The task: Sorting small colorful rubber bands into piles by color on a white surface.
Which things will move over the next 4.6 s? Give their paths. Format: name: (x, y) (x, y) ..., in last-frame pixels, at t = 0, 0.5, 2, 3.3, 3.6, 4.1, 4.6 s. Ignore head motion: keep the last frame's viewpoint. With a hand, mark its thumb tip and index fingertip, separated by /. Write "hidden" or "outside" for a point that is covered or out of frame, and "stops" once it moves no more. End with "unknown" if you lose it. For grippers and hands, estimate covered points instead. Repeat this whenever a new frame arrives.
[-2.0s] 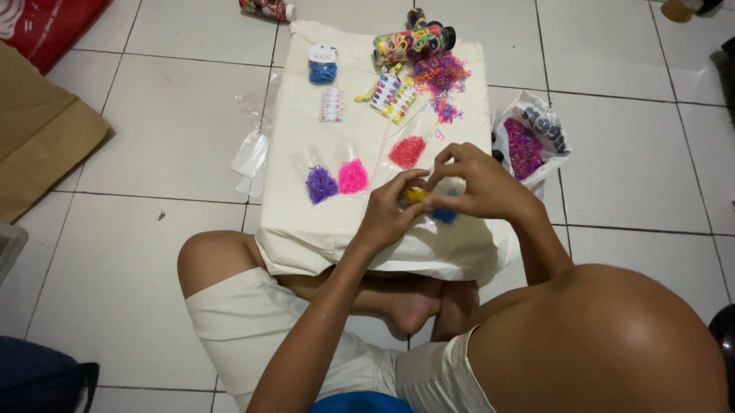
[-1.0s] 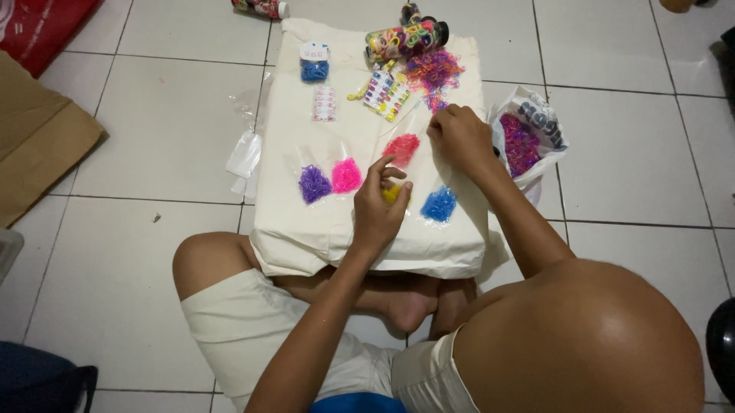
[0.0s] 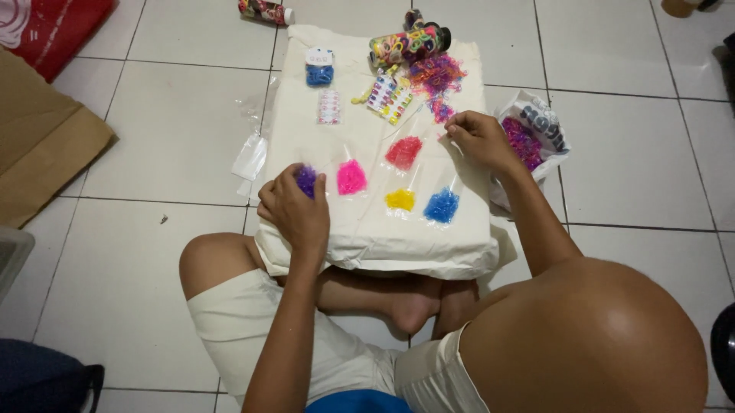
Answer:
clear bag of purple rubber bands: (305, 179) (402, 185) (385, 183) (318, 172) (307, 176) stops
clear bag of pink rubber bands: (350, 177) (350, 177) (350, 177) (350, 177) (368, 175) (394, 179) (396, 179)
left hand: (325, 178)/(301, 167) (423, 197)/(396, 153) (409, 190)/(382, 154) (368, 181)/(346, 173) (381, 187)/(364, 174) (405, 197)/(398, 179) (407, 199)/(402, 182)
right hand: (451, 134)/(446, 131) (447, 158)/(445, 151) (459, 148)/(452, 132) (453, 141)/(452, 138) (452, 145)/(451, 144) (446, 143)/(445, 141) (432, 169)/(425, 167)

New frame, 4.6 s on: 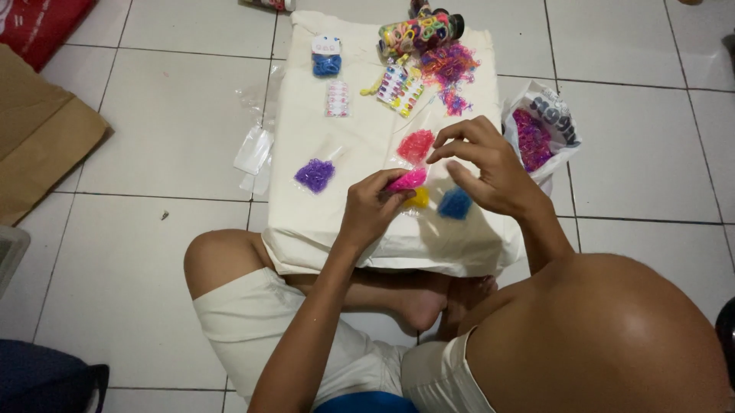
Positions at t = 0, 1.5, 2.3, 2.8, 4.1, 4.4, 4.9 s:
clear bag of pink rubber bands: (409, 179) (386, 171) (362, 164) (361, 162) (355, 158) stops
left hand: (414, 196)/(409, 179) (401, 183)/(389, 162) (371, 168)/(357, 152) (373, 175)/(349, 139) (407, 179)/(389, 156) (343, 164)/(313, 138) (340, 165)/(311, 148)
right hand: (443, 166)/(435, 165) (473, 124)/(464, 112) (468, 118)/(469, 117) (461, 119)/(466, 117) (473, 138)/(476, 138) stops

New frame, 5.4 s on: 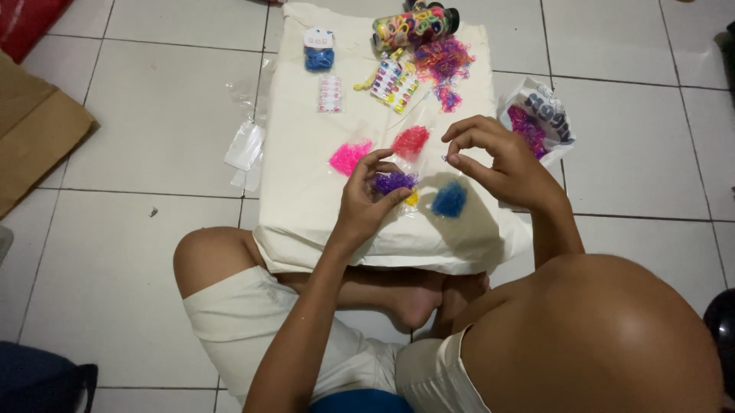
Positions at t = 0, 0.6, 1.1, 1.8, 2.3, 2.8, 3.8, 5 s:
clear bag of purple rubber bands: (393, 182) (397, 189) (398, 188) (396, 189) (395, 191) (361, 169) (314, 166) (314, 166)
left hand: (412, 196)/(389, 153) (416, 203)/(398, 157) (419, 208)/(400, 159) (422, 212)/(406, 159) (422, 211)/(409, 163) (384, 181)/(365, 158) (333, 172)/(300, 150) (332, 172)/(301, 150)
right hand: (450, 160)/(452, 160) (435, 174)/(437, 174) (435, 170)/(433, 169) (418, 211)/(411, 186) (412, 194)/(412, 192) (456, 124)/(468, 96) (457, 128)/(461, 113) (461, 136)/(463, 128)

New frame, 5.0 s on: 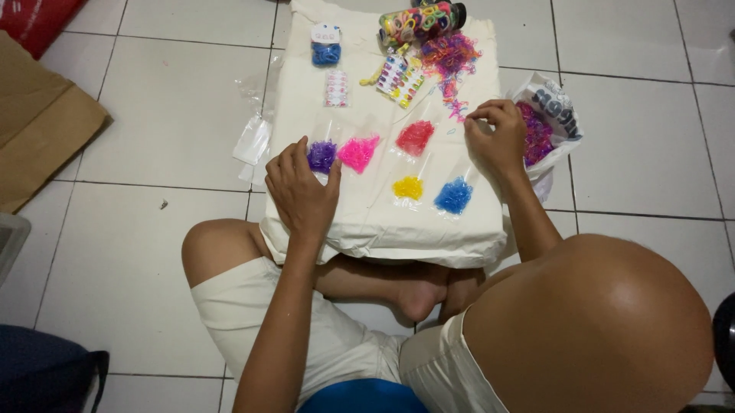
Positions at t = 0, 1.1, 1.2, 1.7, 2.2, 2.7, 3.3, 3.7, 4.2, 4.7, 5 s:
right hand: (467, 127)/(469, 118) (481, 128)/(482, 116) (472, 130)/(477, 119) (468, 121)/(469, 120) (480, 125)/(476, 119) (474, 131)/(472, 129) (488, 132)/(478, 123) (468, 134)/(467, 126) (470, 138)/(470, 137) (461, 120)/(462, 121) (466, 125)/(469, 128)

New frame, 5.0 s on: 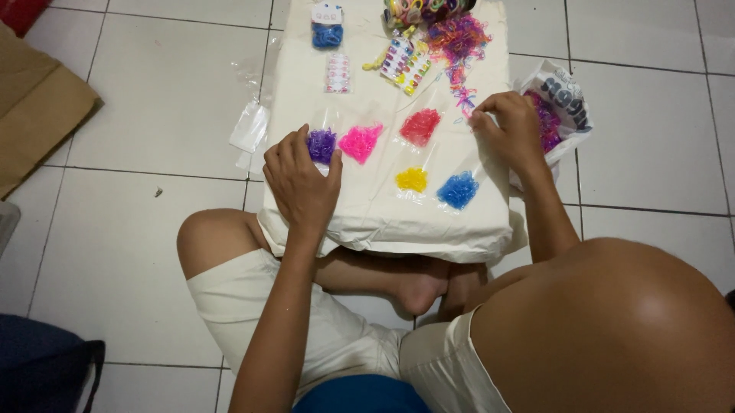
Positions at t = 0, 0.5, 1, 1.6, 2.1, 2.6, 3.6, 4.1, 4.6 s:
clear bag of red rubber bands: (420, 126) (420, 126) (420, 126) (420, 126) (420, 126) (420, 130) (463, 115) (440, 138) (420, 135)
left hand: (338, 152)/(307, 129) (337, 151)/(306, 128) (337, 152)/(307, 127) (340, 152)/(306, 126) (431, 178)/(411, 148) (430, 178)/(413, 151) unknown
right hand: (474, 116)/(477, 119) (481, 128)/(476, 118) (483, 128)/(481, 120) (474, 127)/(476, 124) (436, 103)/(432, 97) (432, 103)/(433, 107) (494, 83)/(502, 84) (466, 110)/(479, 99) (429, 109)/(450, 105)

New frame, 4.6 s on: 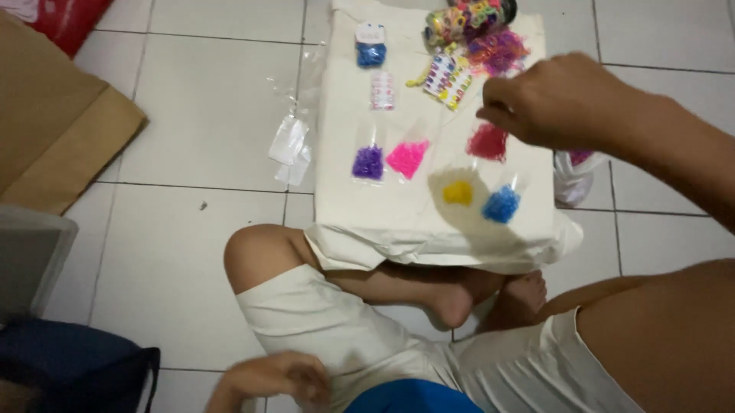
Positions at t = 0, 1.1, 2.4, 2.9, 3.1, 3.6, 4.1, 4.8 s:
clear bag of red rubber bands: (488, 141) (469, 147) (495, 86) (469, 114) (500, 81) (534, 82) (521, 151) (474, 121)
left hand: (315, 382)/(328, 383) (306, 316)/(298, 351) unknown
right hand: (492, 116)/(512, 111) (478, 124)/(489, 123) (512, 53)/(519, 59) (484, 85)/(498, 91) (506, 57)/(522, 58) (544, 57)/(553, 60) (536, 129)/(539, 128) (528, 126)/(517, 114)

